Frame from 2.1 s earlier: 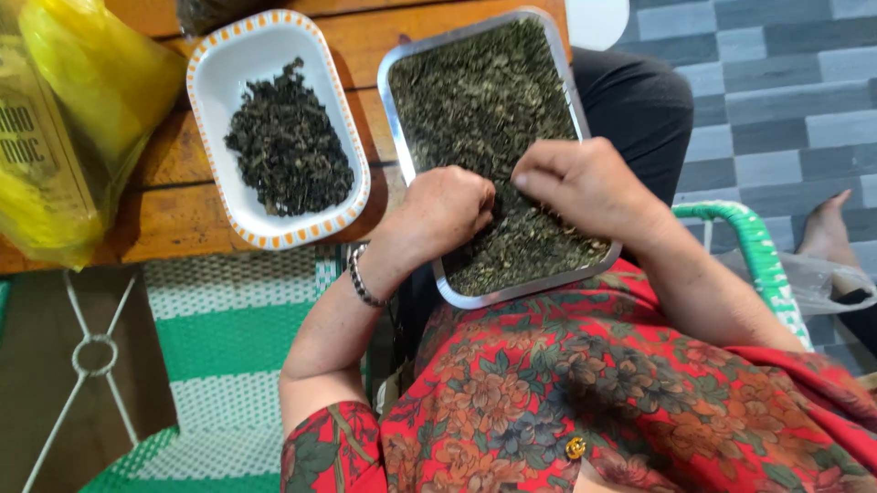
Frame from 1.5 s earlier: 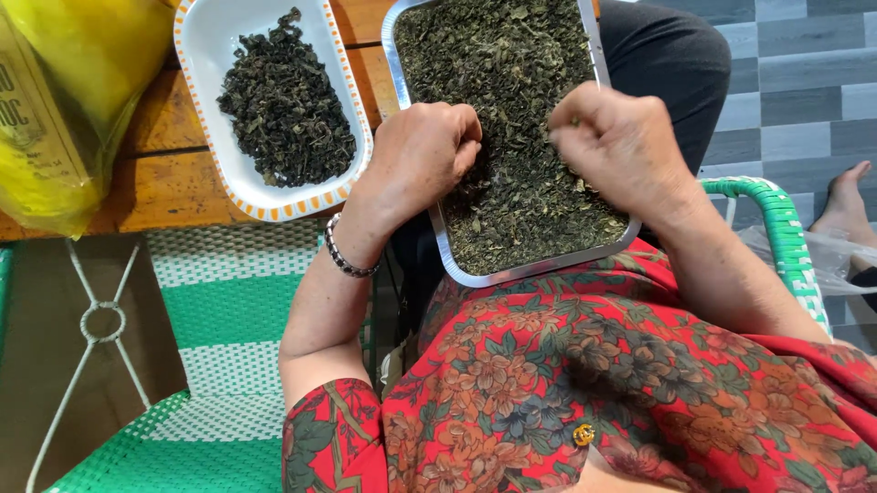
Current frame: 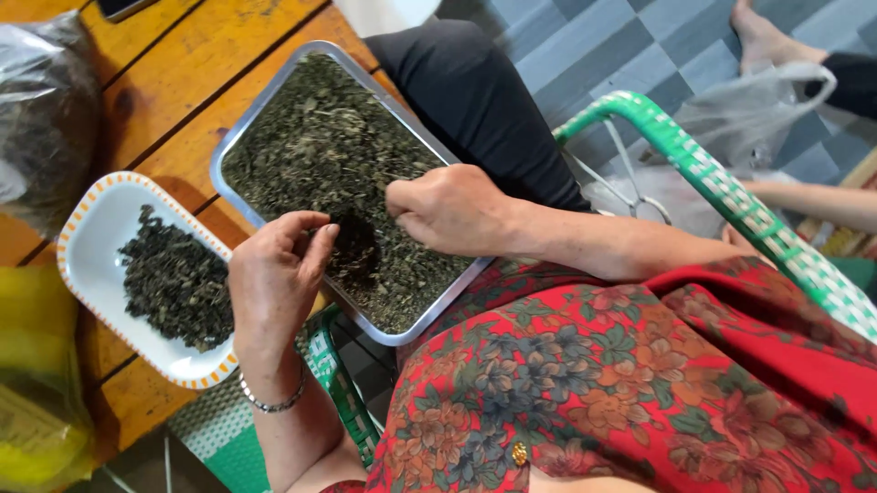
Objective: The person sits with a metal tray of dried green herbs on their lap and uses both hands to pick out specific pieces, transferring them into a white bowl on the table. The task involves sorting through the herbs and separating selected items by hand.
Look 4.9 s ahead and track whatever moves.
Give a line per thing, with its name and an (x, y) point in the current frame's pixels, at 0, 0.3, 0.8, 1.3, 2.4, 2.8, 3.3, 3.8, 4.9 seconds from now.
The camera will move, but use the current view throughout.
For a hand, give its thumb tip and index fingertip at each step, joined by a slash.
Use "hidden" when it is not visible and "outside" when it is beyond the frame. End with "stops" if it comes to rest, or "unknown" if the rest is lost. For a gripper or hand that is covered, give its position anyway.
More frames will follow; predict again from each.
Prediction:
left hand: (335, 228)/(329, 218) (318, 218)/(303, 194) (336, 236)/(334, 215) (317, 238)/(312, 220) (300, 186)/(282, 181) (315, 201)/(312, 193) (328, 217)/(320, 222) (301, 221)/(294, 228) (336, 231)/(322, 226)
right hand: (402, 220)/(402, 209) (424, 184)/(408, 159) (383, 213)/(359, 183) (374, 160)/(370, 157) (368, 186)/(369, 174) (358, 161)/(359, 174) (362, 160)/(374, 170) (369, 140)/(374, 162) (373, 132)/(347, 175)

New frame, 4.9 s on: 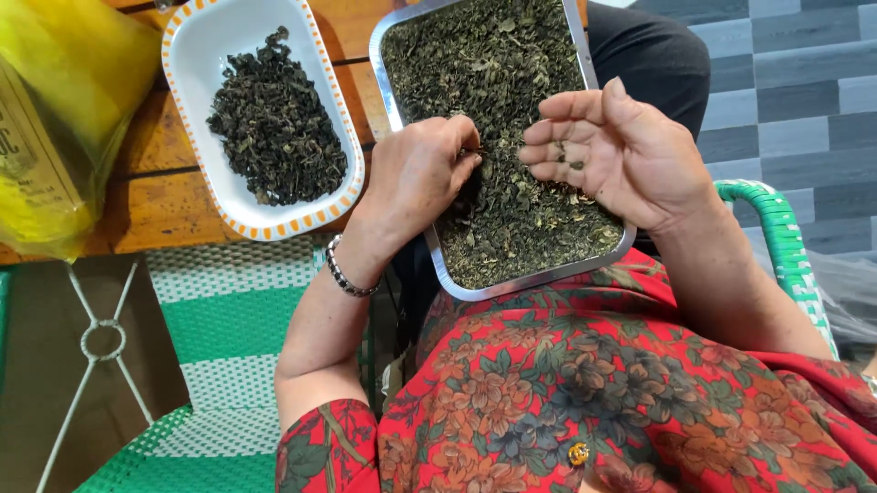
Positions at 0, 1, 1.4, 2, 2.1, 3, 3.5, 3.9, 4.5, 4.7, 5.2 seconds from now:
thin dried herb stem: hidden hidden hidden hidden hidden hidden hidden (487, 152) (530, 131) (545, 128) hidden
left hand: (476, 159)/(467, 147) (473, 159)/(483, 142) (444, 144)/(443, 132) (446, 146)/(442, 136) (448, 149)/(442, 138) (411, 133)/(405, 115) (415, 135)/(407, 121) (418, 134)/(410, 120) (476, 169)/(471, 158) (479, 167)/(473, 162) (471, 138)/(460, 137)
right hand: (613, 83)/(546, 111) (553, 161)/(537, 155) (517, 207)/(517, 202) (549, 149)/(557, 152) (568, 129)/(577, 131) (488, 180)/(482, 143) (456, 200)/(460, 184) (492, 158)/(489, 153) (545, 135)/(535, 125) (562, 127)/(545, 122) (507, 175)/(513, 157)

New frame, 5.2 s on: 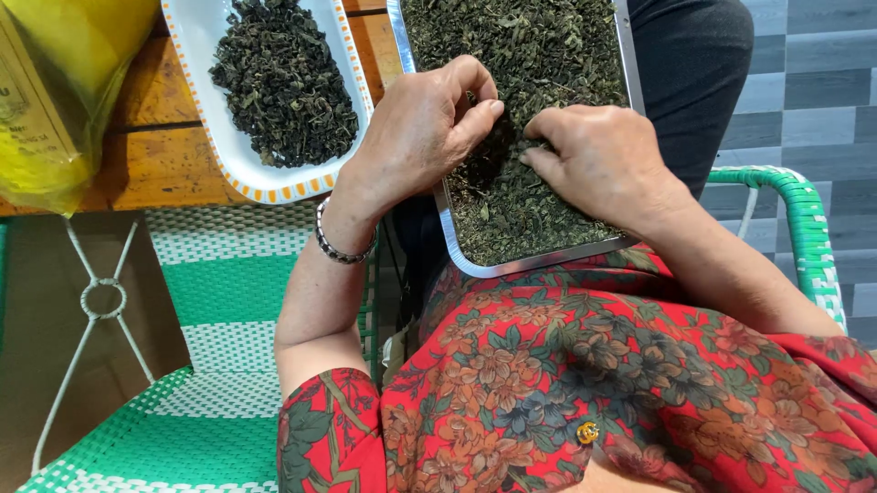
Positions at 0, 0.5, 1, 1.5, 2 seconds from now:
small dried herb piece: hidden hidden hidden (519, 128) (560, 119)
left hand: (496, 108)/(485, 107) (500, 95)/(482, 109) (453, 89)/(472, 81) (507, 133)/(507, 129) (487, 136)/(493, 132)
right hand: (528, 151)/(536, 133) (572, 107)/(576, 117) (541, 126)/(533, 120) (529, 123)/(538, 125) (572, 98)/(561, 113)

